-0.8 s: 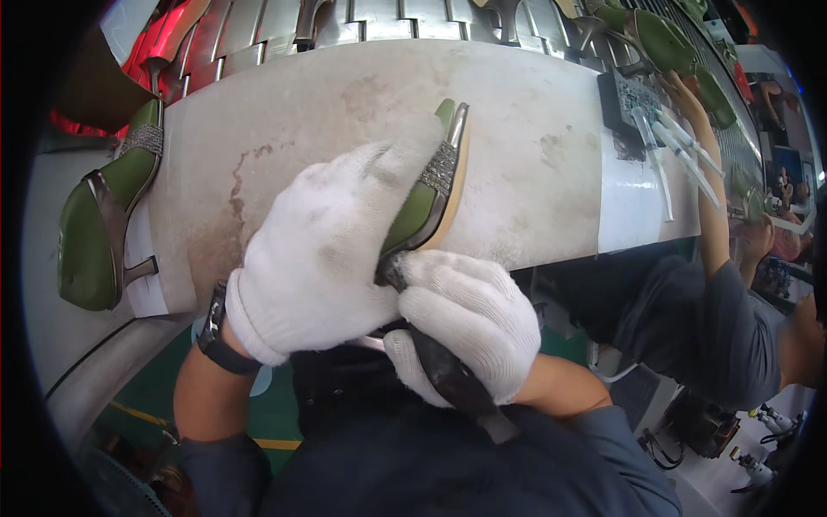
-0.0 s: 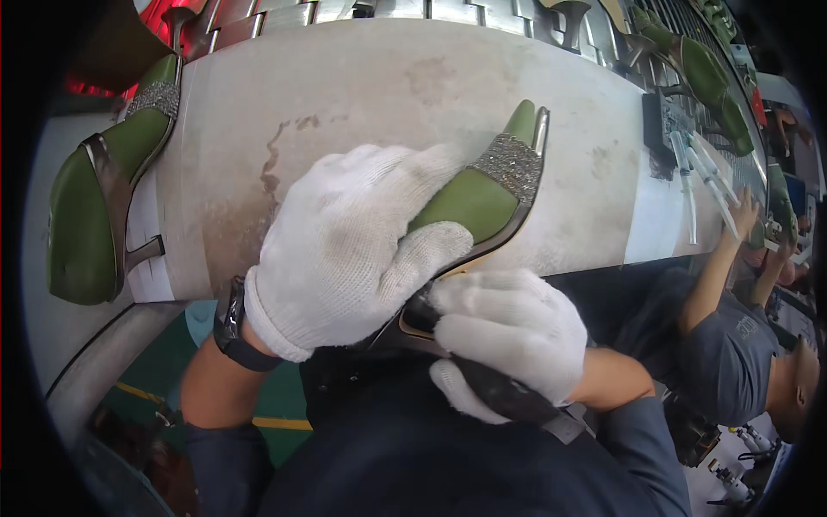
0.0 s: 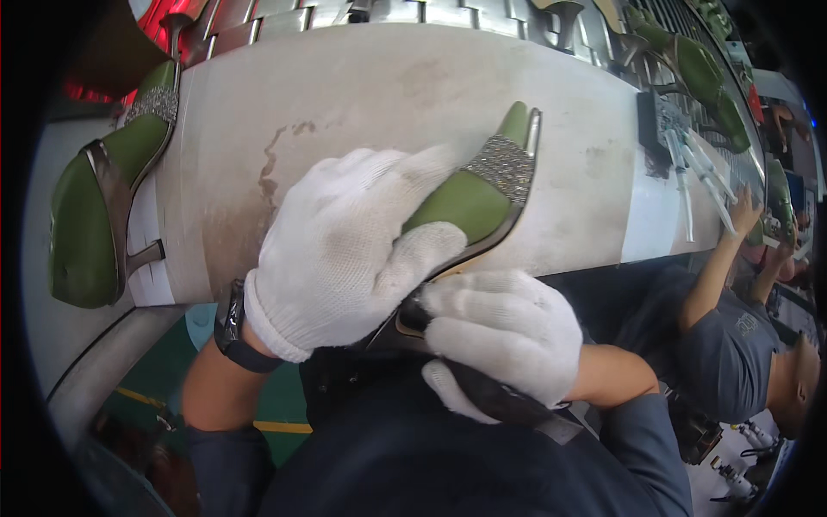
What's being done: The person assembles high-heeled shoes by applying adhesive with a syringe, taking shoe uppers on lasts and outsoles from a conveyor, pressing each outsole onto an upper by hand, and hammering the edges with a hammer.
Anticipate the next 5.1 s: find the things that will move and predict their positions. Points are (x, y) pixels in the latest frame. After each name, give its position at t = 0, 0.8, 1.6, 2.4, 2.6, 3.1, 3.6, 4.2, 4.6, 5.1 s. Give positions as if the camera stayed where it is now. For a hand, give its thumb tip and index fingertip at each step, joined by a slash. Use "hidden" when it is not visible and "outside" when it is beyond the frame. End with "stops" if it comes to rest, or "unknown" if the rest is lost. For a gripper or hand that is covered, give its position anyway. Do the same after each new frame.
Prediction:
silver high-heeled shoe on green last: (442, 230) (453, 201) (541, 344) (360, 231) (359, 230) (351, 224) stops
dark metal shoe hammer: (481, 377) (621, 131) (669, 503) (538, 318) (572, 340) (530, 382) (558, 270) (499, 161) (471, 143) (448, 129)
left hand: (431, 229)/(445, 153) (479, 225)/(458, 130) (579, 330)/(695, 253) (407, 259)/(393, 243) (411, 264)/(391, 249) (407, 270)/(394, 269) (408, 278)/(405, 289) (411, 266)/(413, 286) (422, 276)/(425, 292) (424, 277)/(423, 288)
right hand: (436, 350)/(435, 321) (581, 103)/(548, 96) outside/(664, 501) (495, 319)/(490, 284) (520, 352)/(528, 315) (470, 384)/(483, 347) (510, 311)/(486, 261) (408, 195)/(382, 159) (479, 94)/(446, 116) (413, 62)/(410, 108)

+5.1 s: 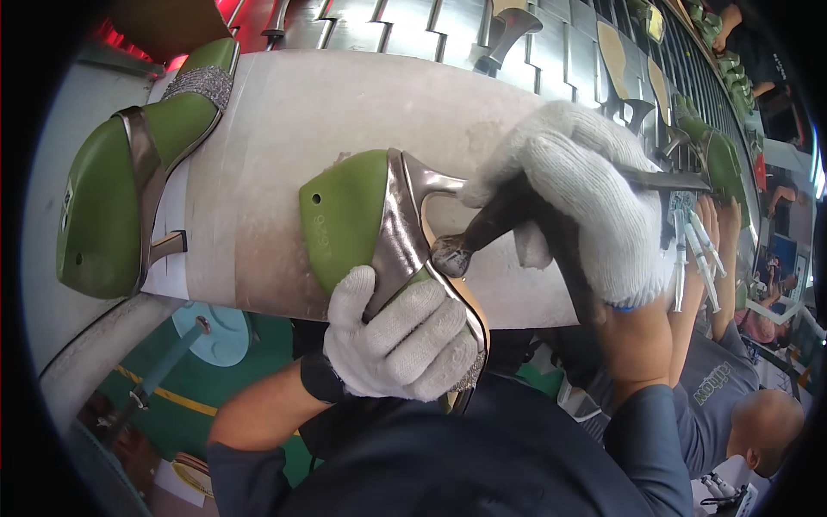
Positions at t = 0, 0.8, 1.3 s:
silver high-heeled shoe on green last: (403, 258) (415, 265) (418, 273)
dark metal shoe hammer: (536, 207) (582, 381) (566, 378)
left hand: (461, 317)/(469, 332) (451, 290)/(459, 289) (481, 329)/(469, 306)
right hand: (528, 141)/(500, 172) (647, 366)/(588, 330) (550, 368)/(526, 353)

